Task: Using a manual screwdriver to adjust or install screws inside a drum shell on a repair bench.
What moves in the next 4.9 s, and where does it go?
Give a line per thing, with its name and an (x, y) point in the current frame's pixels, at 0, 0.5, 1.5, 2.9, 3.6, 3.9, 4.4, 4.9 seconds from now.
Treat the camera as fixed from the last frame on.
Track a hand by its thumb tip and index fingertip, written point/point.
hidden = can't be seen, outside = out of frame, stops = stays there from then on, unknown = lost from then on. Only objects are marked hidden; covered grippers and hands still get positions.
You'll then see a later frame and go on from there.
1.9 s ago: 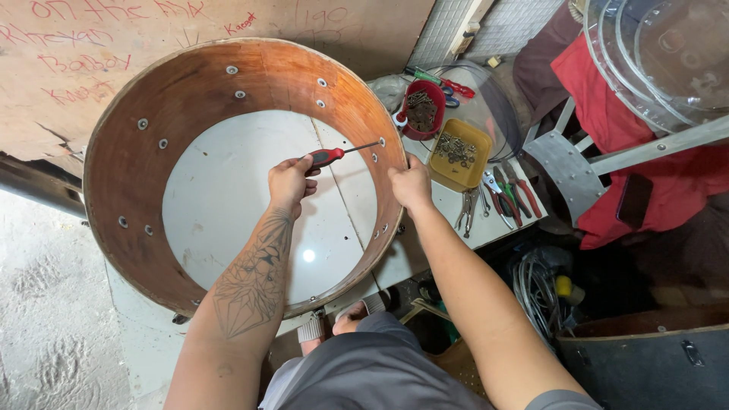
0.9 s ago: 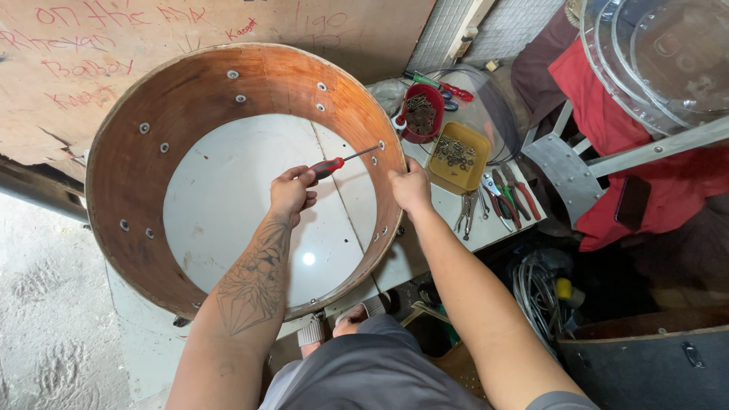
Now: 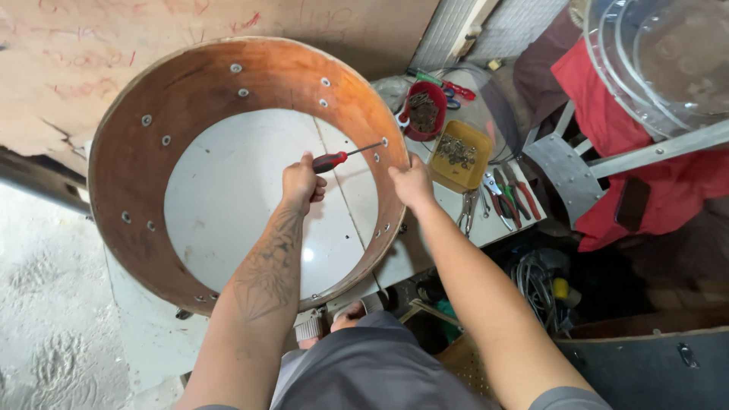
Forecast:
red and black screwdriver: (339, 157) (340, 159) (341, 160) (318, 160) (343, 164) stops
wooden drum shell: (247, 178) (249, 179) (250, 180) (263, 172) (246, 179) stops
left hand: (309, 156)/(318, 170) (314, 157)/(319, 168) (324, 166)/(319, 159) (300, 164)/(290, 160) (321, 166)/(317, 164) (316, 167)/(314, 165) (318, 164)/(314, 161) (315, 164)/(318, 176)
right hand: (389, 171)/(398, 158) (391, 180)/(399, 149) (394, 185)/(401, 146) (396, 193)/(405, 171) (388, 170)/(391, 151) stops

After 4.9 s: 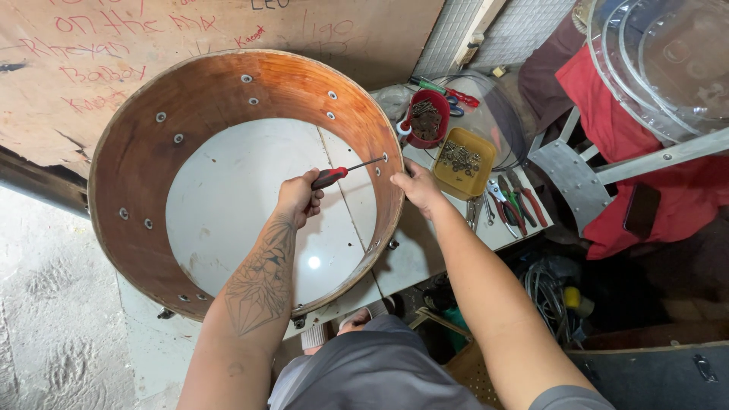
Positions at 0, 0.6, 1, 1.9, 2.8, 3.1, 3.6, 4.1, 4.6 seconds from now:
wooden drum shell: (246, 186) (246, 184) (246, 184) (287, 164) (287, 164) (287, 164) (287, 164) (258, 171) (244, 187)
left hand: (316, 170)/(319, 182) (311, 169)/(319, 178) (316, 171)/(317, 170) (309, 167)/(312, 170) (319, 166)/(323, 170) (311, 169)/(314, 174) (315, 168)/(317, 174) (311, 161)/(308, 168) (313, 162)/(318, 176)
right hand: (386, 177)/(391, 160) (385, 176)/(390, 159) (388, 177)/(393, 158) (627, 208)/(658, 218) (634, 201)/(676, 188) (627, 208)/(679, 210) (427, 216)/(431, 198) (386, 175)/(398, 163) (389, 186)/(394, 154)

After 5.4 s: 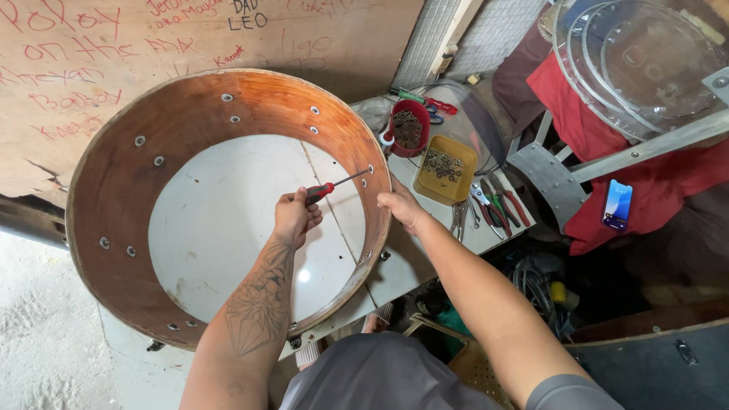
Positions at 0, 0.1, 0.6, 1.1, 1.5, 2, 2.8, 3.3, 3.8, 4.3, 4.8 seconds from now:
red and black screwdriver: (328, 188) (329, 188) (329, 189) (301, 164) (314, 182) (326, 185) (330, 186) (329, 189) (329, 187) stops
wooden drum shell: (229, 210) (230, 209) (233, 211) (237, 206) (245, 209) (243, 216) stops
left hand: (302, 188)/(305, 196) (302, 188)/(304, 195) (303, 187)/(304, 195) (272, 169)/(272, 177) (288, 182)/(286, 188) (304, 188)/(305, 194) (305, 187)/(306, 193) (294, 186)/(308, 202) (303, 186)/(308, 195) (313, 194)/(307, 187) (296, 179)/(313, 190)
right hand: (379, 203)/(377, 173) (378, 203)/(377, 173) (376, 192)/(381, 179) (341, 284)/(358, 294) (384, 220)/(385, 202) (380, 192)/(379, 172) (379, 195)/(380, 171) (377, 196)/(380, 172) (383, 198)/(381, 172) stops

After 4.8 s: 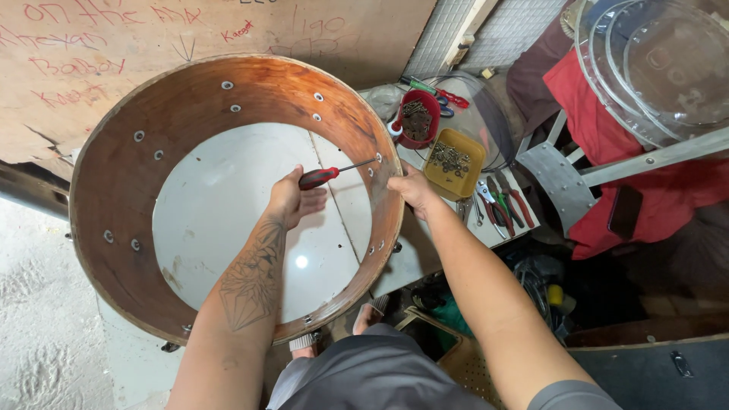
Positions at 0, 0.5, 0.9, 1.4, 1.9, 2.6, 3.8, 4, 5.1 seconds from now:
red and black screwdriver: (333, 172) (333, 174) (334, 177) (334, 176) (316, 170) (320, 173) (326, 177) stops
left hand: (298, 166)/(314, 179) (307, 171)/(309, 179) (304, 173)/(313, 188) (311, 175)/(309, 182) (290, 166)/(294, 177) (289, 163)/(292, 173) (295, 171)/(300, 181) (295, 173)/(302, 183) (297, 173)/(306, 188)
right hand: (386, 189)/(386, 165) (387, 190)/(384, 167) (387, 191)/(384, 167) (386, 192)/(382, 167) (400, 197)/(402, 196) (380, 227)/(388, 200) (374, 202)/(377, 171) stops

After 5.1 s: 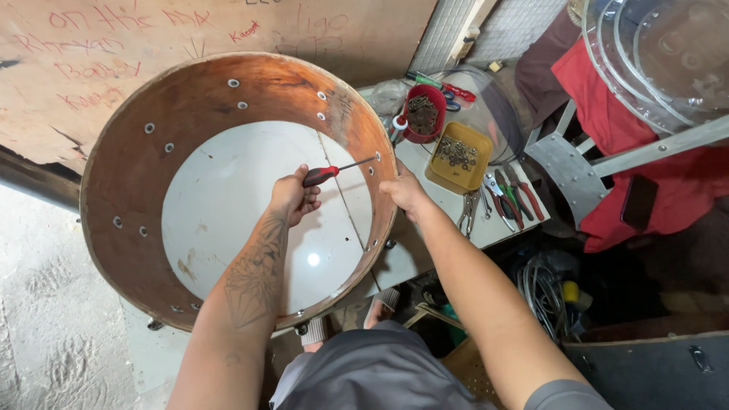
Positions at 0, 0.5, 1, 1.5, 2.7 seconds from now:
red and black screwdriver: (333, 171) (334, 173) (335, 175) (313, 161) (337, 177)
left hand: (306, 167)/(315, 182) (312, 173)/(310, 175) (321, 191)/(313, 178) (302, 170)/(290, 161) (314, 180)/(310, 177)
right hand: (379, 196)/(383, 162) (381, 194)/(384, 161) (380, 193)/(384, 160) (358, 279)/(373, 265) (384, 198)/(389, 171)

